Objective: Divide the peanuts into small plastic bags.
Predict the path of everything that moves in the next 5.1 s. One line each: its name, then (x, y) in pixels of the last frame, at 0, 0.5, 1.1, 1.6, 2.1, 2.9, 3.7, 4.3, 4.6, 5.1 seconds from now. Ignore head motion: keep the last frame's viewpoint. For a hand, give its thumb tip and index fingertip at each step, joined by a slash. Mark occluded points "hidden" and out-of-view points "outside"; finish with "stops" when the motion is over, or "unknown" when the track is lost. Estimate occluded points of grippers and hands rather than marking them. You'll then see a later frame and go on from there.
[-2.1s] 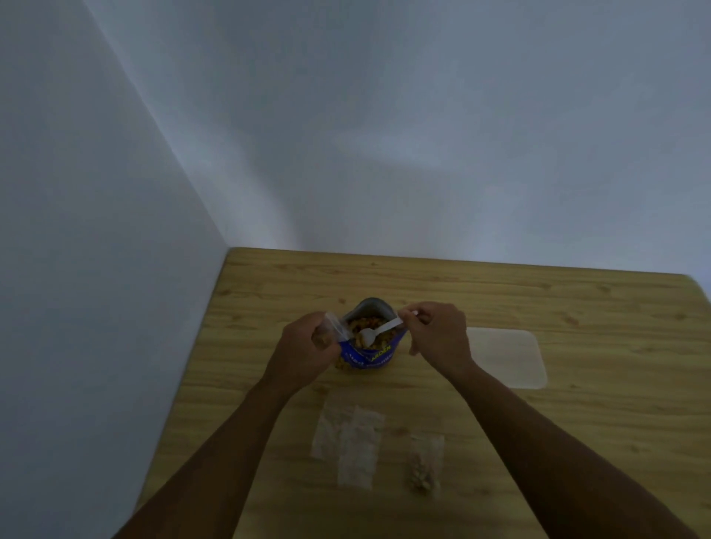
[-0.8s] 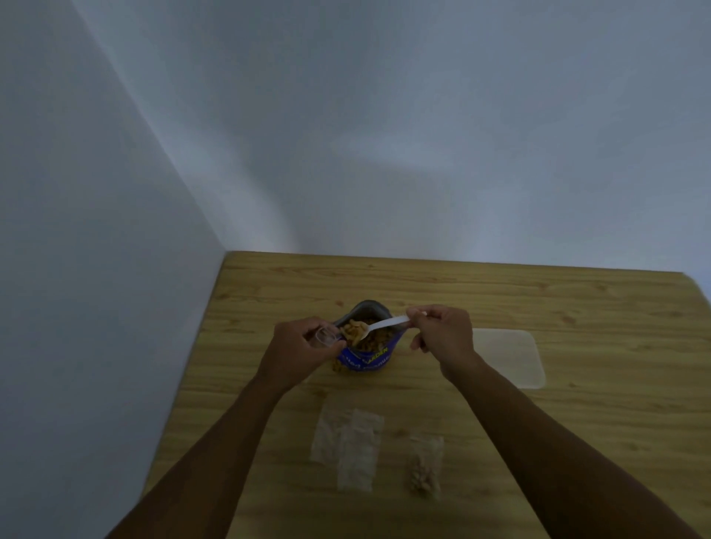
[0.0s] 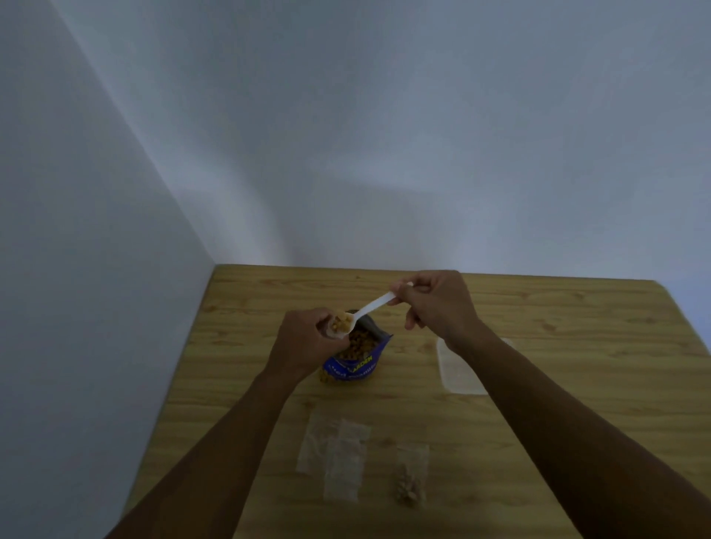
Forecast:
white plastic spoon: (369, 308) (357, 307) (373, 344) stops
small clear plastic bag: (332, 331) (333, 331) (315, 367) (374, 401) (419, 414) (439, 467) stops
small clear plastic bag: (345, 461) (345, 461) (345, 461) (345, 461) (345, 461) (345, 461) (345, 461) (347, 465) (358, 446) (383, 385)
left hand: (347, 338)/(337, 333) (351, 335)/(343, 329) (313, 329)/(323, 344) (363, 364)/(389, 353) (406, 387)/(410, 385) (367, 443)/(363, 435) (341, 470)/(332, 453) (331, 465)/(333, 460) (362, 430)/(361, 428) (364, 361)/(369, 367)
right hand: (397, 284)/(394, 287) (370, 284)/(366, 280) (391, 323)/(399, 310) (387, 409)/(390, 394) (429, 414)/(425, 419) (444, 448)/(445, 428) (354, 457)/(356, 432) (362, 456)/(362, 450) (374, 431)/(378, 424) (385, 359)/(382, 360)

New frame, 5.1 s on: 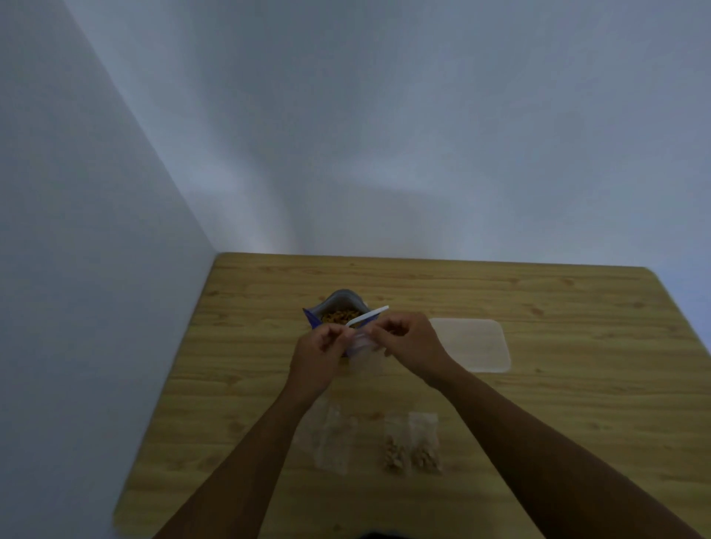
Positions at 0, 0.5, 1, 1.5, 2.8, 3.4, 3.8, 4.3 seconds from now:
small clear plastic bag: (364, 350) (367, 343) (365, 348) (361, 348) (352, 342) (359, 332) (341, 329) (310, 314)
left hand: (349, 332)/(354, 338) (357, 321)/(363, 326) (355, 322)/(364, 329) (354, 323)/(364, 327) (345, 313)/(334, 318) (348, 327)/(332, 347) (365, 343)/(349, 305) (329, 330)/(325, 314)
right hand: (368, 330)/(366, 331) (374, 319)/(367, 309) (370, 322)/(362, 305) (370, 322)/(362, 305) (368, 321)/(364, 329) (370, 319)/(369, 328) (358, 321)/(356, 328) (373, 290)/(382, 287)

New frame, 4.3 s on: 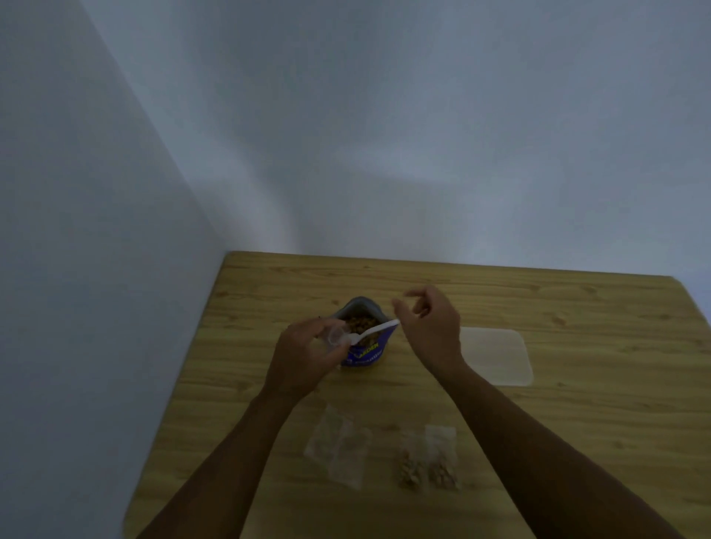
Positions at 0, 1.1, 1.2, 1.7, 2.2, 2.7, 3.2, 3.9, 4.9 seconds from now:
white plastic spoon: (373, 330) (369, 323) (368, 327) (361, 327) (369, 321) (393, 306) (369, 293) (381, 277) (361, 320)
small clear plastic bag: (337, 337) (319, 339) (317, 339) (320, 340) (310, 330) (322, 325) (336, 323) (327, 322) (317, 332)
left hand: (348, 343)/(344, 325) (332, 348)/(329, 323) (332, 348)/(329, 323) (334, 347)/(331, 319) (323, 333)/(318, 312) (336, 331)/(328, 308) (356, 327)/(346, 301) (341, 324)/(338, 305) (326, 335)/(319, 314)
right hand: (394, 301)/(404, 297) (382, 309)/(381, 313) (380, 313)/(380, 318) (375, 317)/(371, 323) (391, 312)/(387, 321) (421, 301)/(418, 304) (389, 275)/(386, 285) (406, 260)/(400, 262) (377, 311)/(372, 313)

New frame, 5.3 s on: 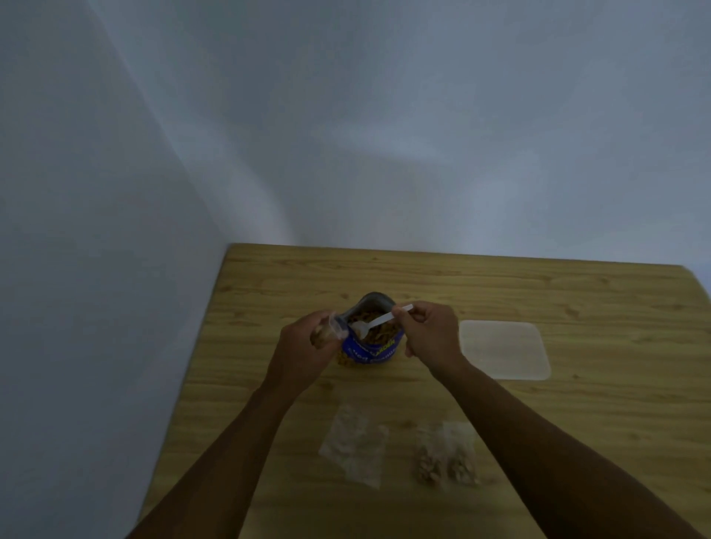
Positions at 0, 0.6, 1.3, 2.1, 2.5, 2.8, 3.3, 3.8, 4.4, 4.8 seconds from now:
white plastic spoon: (381, 320) (378, 323) (402, 312) (383, 299) (414, 280) (395, 323) stops
small clear plastic bag: (331, 330) (332, 333) (336, 330) (367, 323) (352, 328) (361, 347) (419, 409) (453, 456) stops
left hand: (342, 334)/(333, 311) (343, 334)/(333, 311) (347, 329)/(338, 313) (377, 322)/(363, 317) (366, 328)/(350, 328) (369, 359)/(354, 345) (406, 383)/(403, 383) (426, 442)/(425, 437) (345, 437)/(344, 427) (355, 435)/(350, 426)
right hand: (399, 307)/(394, 312) (392, 312)/(386, 318) (430, 307)/(427, 311) (397, 286)/(393, 289) (440, 266)/(434, 271) (419, 310)/(428, 297) (423, 376)/(424, 385) (445, 428)/(452, 422) (380, 433)/(382, 414) (381, 434)/(381, 424)

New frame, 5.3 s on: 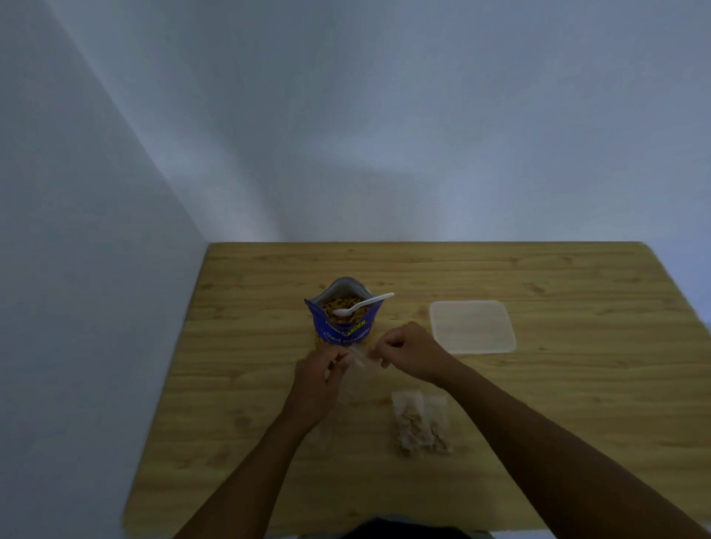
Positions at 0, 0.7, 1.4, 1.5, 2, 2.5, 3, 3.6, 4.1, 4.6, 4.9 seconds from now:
white plastic spoon: (363, 303) (363, 303) (363, 303) (363, 303) (363, 303) (359, 304) (352, 294) (367, 301) (356, 304) (376, 297) (380, 280)
small clear plastic bag: (355, 372) (362, 359) (355, 340) (351, 340) (343, 339) (313, 321) (310, 317) (309, 322) (307, 320) (310, 308) (316, 299)
left hand: (349, 356)/(354, 362) (355, 343)/(364, 355) (368, 362)/(350, 322) (362, 354)/(347, 316) (357, 341)/(351, 325) (324, 335)/(320, 313) (319, 330)/(318, 310) (320, 340)/(317, 311) (320, 335)/(316, 312) (317, 320)/(316, 300) (329, 313)/(323, 290)
right hand: (375, 349)/(373, 360) (364, 346)/(368, 350) (370, 333)/(367, 338) (362, 331)/(360, 332) (360, 330)/(358, 330) (369, 294)/(377, 300) (360, 280)/(356, 287) (378, 284)/(373, 291) (365, 293)/(360, 296) (397, 288)/(395, 292) (403, 271)/(400, 274)

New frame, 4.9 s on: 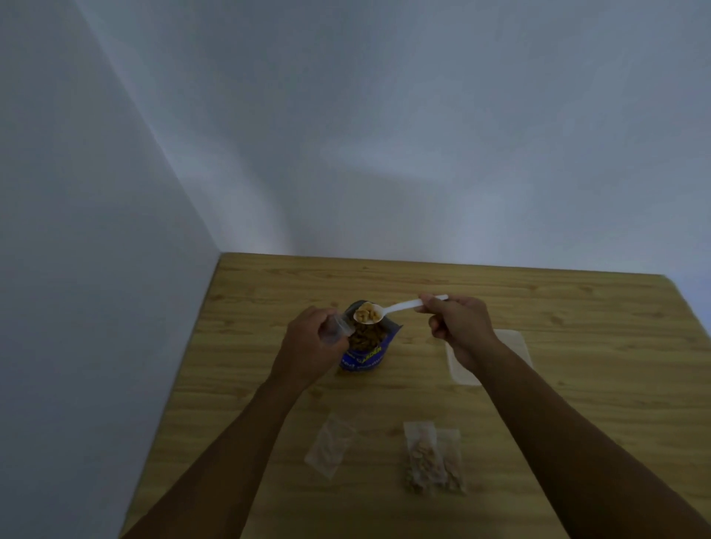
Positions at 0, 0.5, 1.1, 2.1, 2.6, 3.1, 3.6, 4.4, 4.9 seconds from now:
white plastic spoon: (400, 307) (367, 307) (389, 304) (366, 329) (375, 323) (394, 303) (367, 308) (380, 333) (380, 333)
small clear plastic bag: (337, 328) (345, 327) (329, 331) (327, 344) (324, 338) (329, 331) (345, 330) (339, 364) (373, 408)
left hand: (345, 339)/(340, 314) (359, 330)/(357, 308) (334, 339)/(331, 317) (332, 352)/(329, 331) (330, 346)/(330, 328) (339, 340)/(336, 323) (357, 335)/(349, 328) (355, 369)/(341, 366) (387, 413)/(376, 395)
right hand: (425, 299)/(422, 302) (375, 294)/(369, 294) (407, 288)/(403, 289) (378, 318)/(373, 319) (398, 316)/(393, 318) (421, 295)/(420, 300) (375, 293)/(370, 295) (396, 332)/(406, 322) (389, 401)/(395, 415)

